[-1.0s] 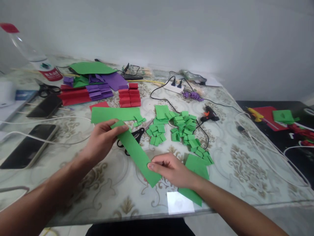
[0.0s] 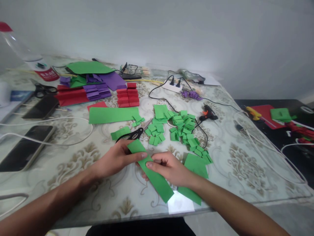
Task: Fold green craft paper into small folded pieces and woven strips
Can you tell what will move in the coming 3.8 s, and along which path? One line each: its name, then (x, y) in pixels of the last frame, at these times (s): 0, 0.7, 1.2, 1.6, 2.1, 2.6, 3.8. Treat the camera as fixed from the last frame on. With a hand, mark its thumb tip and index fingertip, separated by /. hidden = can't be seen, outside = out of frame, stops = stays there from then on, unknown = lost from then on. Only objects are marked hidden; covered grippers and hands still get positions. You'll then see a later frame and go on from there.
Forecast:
long folded green paper strip: (151, 171) (151, 173) (152, 166) (150, 183) (146, 179) (146, 180) (143, 183)
left hand: (148, 156)/(145, 161) (148, 158)/(143, 164) (145, 148)/(137, 160) (150, 160)/(146, 168) (144, 144)/(138, 157) (146, 148)/(140, 158) (148, 149)/(140, 160)
right hand: (144, 164)/(148, 175) (144, 164)/(150, 176) (148, 156)/(147, 168) (149, 152)/(150, 155) (152, 149)/(153, 152) (151, 150)/(153, 153) (148, 156)/(154, 153)

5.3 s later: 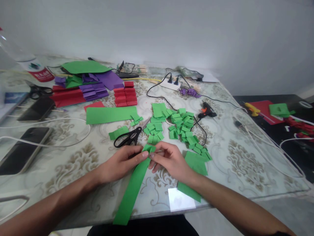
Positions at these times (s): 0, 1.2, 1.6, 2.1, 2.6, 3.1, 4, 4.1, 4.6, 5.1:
long folded green paper strip: (135, 183) (128, 171) (128, 172) (127, 176) (127, 176) (124, 179) (125, 182) (125, 179) (122, 184) (122, 184)
left hand: (148, 153)/(142, 165) (148, 153)/(140, 171) (148, 154)/(141, 171) (150, 157)/(142, 172) (150, 158)/(144, 169) (150, 164)/(146, 174) (151, 165)/(147, 172) (150, 162)/(146, 171) (152, 162)/(148, 170) (149, 156)/(144, 169)
right hand: (148, 154)/(154, 154) (149, 153)/(153, 155) (151, 150)/(156, 153) (150, 151)/(155, 154) (152, 158)/(153, 137) (155, 159)/(148, 157) (148, 158)/(155, 149) (148, 159)/(155, 151) (147, 157)/(152, 155) (150, 154)/(152, 157)

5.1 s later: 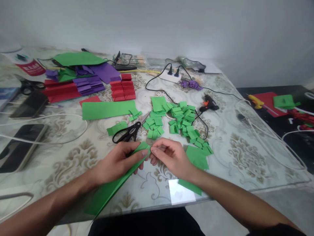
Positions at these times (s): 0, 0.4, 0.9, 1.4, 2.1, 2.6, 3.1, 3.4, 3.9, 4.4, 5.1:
long folded green paper strip: (121, 180) (121, 180) (123, 181) (123, 181) (121, 186) (119, 186) (122, 179) (121, 179) (123, 183) (122, 182) (124, 186)
left hand: (149, 151)/(144, 164) (148, 152)/(142, 165) (147, 150)/(141, 162) (147, 149)/(142, 162) (146, 150)/(139, 165) (146, 151)/(139, 164) (148, 150)/(145, 165) (148, 151)/(144, 165) (148, 152)/(144, 164) (145, 150)/(137, 162) (145, 152)/(145, 156)
right hand: (150, 149)/(152, 152) (150, 149)/(151, 154) (152, 149)/(150, 150) (148, 154)/(149, 149) (146, 158)/(149, 151) (146, 155)/(149, 156) (150, 147)/(152, 152) (150, 147)/(151, 153) (150, 148)/(151, 152) (148, 153)/(151, 152) (146, 155)/(150, 155)

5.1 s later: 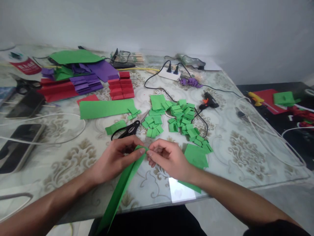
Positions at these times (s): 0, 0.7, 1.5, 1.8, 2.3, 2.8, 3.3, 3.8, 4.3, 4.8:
long folded green paper strip: (123, 186) (126, 184) (125, 174) (131, 159) (131, 161) (132, 159) (135, 159) (135, 158) (137, 154) (139, 151)
left hand: (144, 151)/(144, 154) (145, 147)/(142, 154) (148, 150)/(146, 159) (146, 149)/(141, 158) (147, 150)/(135, 165) (148, 149)/(137, 165) (148, 150)/(140, 161) (148, 151)/(135, 163) (148, 151)/(134, 163) (147, 149)/(135, 160)
right hand: (145, 154)/(149, 154) (145, 151)/(149, 151) (145, 148)/(156, 153) (153, 137)/(162, 145) (149, 144)/(153, 147) (149, 145)/(154, 144) (146, 149)/(147, 155) (145, 150)/(146, 155) (146, 150)/(147, 154) (146, 146)/(146, 154)

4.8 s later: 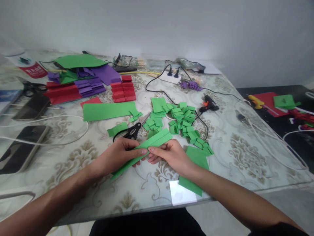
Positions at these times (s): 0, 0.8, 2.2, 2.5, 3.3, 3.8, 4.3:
long folded green paper strip: (141, 153) (149, 140) (161, 167) (160, 167) (165, 168) (168, 165) (169, 169)
left hand: (148, 150)/(136, 162) (143, 146)/(133, 156) (146, 146)/(142, 136) (144, 145)/(139, 155) (147, 148)/(144, 159) (146, 149)/(142, 158) (148, 150)/(143, 162)
right hand: (148, 148)/(147, 156) (155, 139)/(155, 146) (146, 154)/(142, 161) (146, 154)/(142, 161) (147, 150)/(152, 158) (149, 149)/(146, 162) (148, 148)/(144, 162)

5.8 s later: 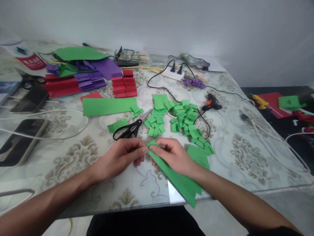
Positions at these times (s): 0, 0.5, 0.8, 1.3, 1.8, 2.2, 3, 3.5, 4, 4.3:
long folded green paper strip: (172, 173) (174, 175) (176, 179) (172, 177) (169, 169) (170, 168) (169, 170) (167, 168) (158, 166) (153, 159)
left hand: (148, 148)/(143, 159) (147, 148)/(144, 161) (147, 148)/(147, 159) (147, 148)/(145, 157) (146, 146)/(145, 155) (147, 147)/(144, 156) (144, 144)/(142, 152) (148, 147)/(144, 156) (141, 137)/(135, 150) (135, 129)/(128, 143)
right hand: (148, 146)/(156, 156) (147, 145)/(152, 150) (149, 144)/(153, 148) (149, 144)/(152, 148) (149, 145)/(148, 160) (148, 147)/(150, 163) (149, 148)/(144, 161) (148, 151)/(141, 162) (145, 159)/(141, 174) (145, 161)/(141, 173)

